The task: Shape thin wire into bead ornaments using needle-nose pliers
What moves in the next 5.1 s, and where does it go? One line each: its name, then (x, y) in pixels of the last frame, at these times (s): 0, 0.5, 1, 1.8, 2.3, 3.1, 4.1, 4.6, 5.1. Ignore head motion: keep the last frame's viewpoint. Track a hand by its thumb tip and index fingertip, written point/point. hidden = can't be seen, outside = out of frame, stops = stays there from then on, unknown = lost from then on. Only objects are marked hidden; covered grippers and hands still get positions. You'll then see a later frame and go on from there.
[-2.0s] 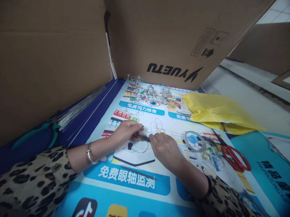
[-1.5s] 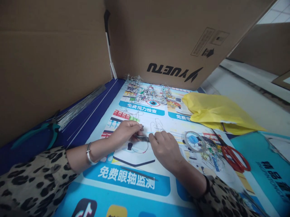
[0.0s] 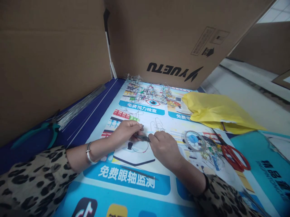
left hand: (143, 125)/(143, 131) (143, 125)/(142, 130) (143, 125)/(143, 131) (144, 125)/(143, 131) (143, 125)/(143, 132) (143, 127)/(144, 133) (143, 129)/(145, 135) stops

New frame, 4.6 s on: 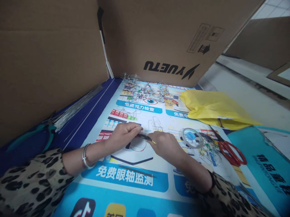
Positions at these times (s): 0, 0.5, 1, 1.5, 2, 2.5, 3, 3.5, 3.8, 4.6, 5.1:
yellow-handled needle-nose pliers: (149, 139) (149, 138) (147, 136) (147, 135) (154, 132) (153, 135) (153, 135) (153, 136) (153, 135) (153, 135) (156, 136)
left hand: (141, 128)/(143, 135) (141, 128)/(143, 134) (140, 127)/(142, 131) (139, 125)/(140, 132) (136, 121)/(136, 129) (138, 123)/(139, 129) (139, 124)/(140, 125) (139, 126)/(139, 127) (138, 127)/(139, 128) (138, 127)/(139, 126) (134, 133)/(131, 135)
right hand: (148, 141)/(150, 141) (149, 141)/(149, 140) (148, 138)/(149, 136) (152, 136)/(152, 135) (152, 135)/(152, 133) (151, 137)/(151, 135) (151, 138)/(151, 136) (151, 139)/(151, 138) (151, 138)/(152, 138) (152, 138)/(152, 137) (155, 139)/(155, 139)

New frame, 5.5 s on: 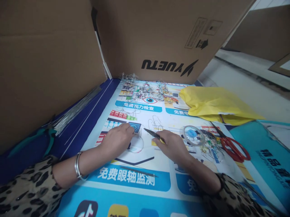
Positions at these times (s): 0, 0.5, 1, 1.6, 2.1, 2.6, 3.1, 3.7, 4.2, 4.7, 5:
left hand: (133, 134)/(130, 135) (132, 133)/(130, 135) (133, 133)/(131, 135) (132, 133)/(130, 134) (136, 131)/(137, 128) (139, 128)/(140, 130) (137, 127)/(137, 131) (138, 129)/(138, 132) (138, 129)/(138, 133) (139, 130)/(138, 133) (139, 132)/(139, 133)
right hand: (155, 138)/(156, 138) (155, 139)/(157, 139) (156, 139)/(157, 139) (156, 139)/(156, 139) (156, 139)/(156, 139) (156, 138)/(155, 136) (156, 136)/(156, 133) (157, 141)/(155, 140) stops

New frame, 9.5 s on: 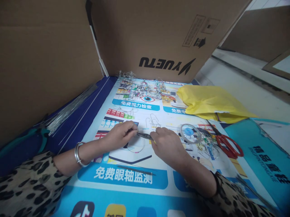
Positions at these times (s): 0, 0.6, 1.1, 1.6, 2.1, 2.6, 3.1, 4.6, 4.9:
thin beaded wire loop: (136, 143) (139, 144) (142, 144) stops

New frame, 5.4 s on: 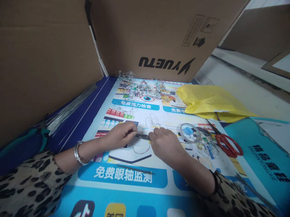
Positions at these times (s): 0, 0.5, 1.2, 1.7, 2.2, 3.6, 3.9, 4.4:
yellow-handled needle-nose pliers: (147, 137) (147, 138) (147, 138) (147, 138) (147, 138) (157, 141) (156, 144) (161, 137)
thin beaded wire loop: (141, 144) (141, 145) (141, 144) (141, 144) (141, 144) (137, 140) stops
left hand: (133, 133)/(135, 135) (133, 133)/(134, 136) (133, 132)/(133, 136) (133, 133)/(133, 136) (133, 133)/(133, 136) (131, 127)/(131, 129) stops
right hand: (154, 139)/(152, 141) (154, 139)/(152, 141) (155, 139)/(152, 141) (155, 140)/(152, 142) (155, 140)/(152, 141) (165, 143)/(161, 143) (164, 144)/(160, 145) (168, 139)/(165, 140)

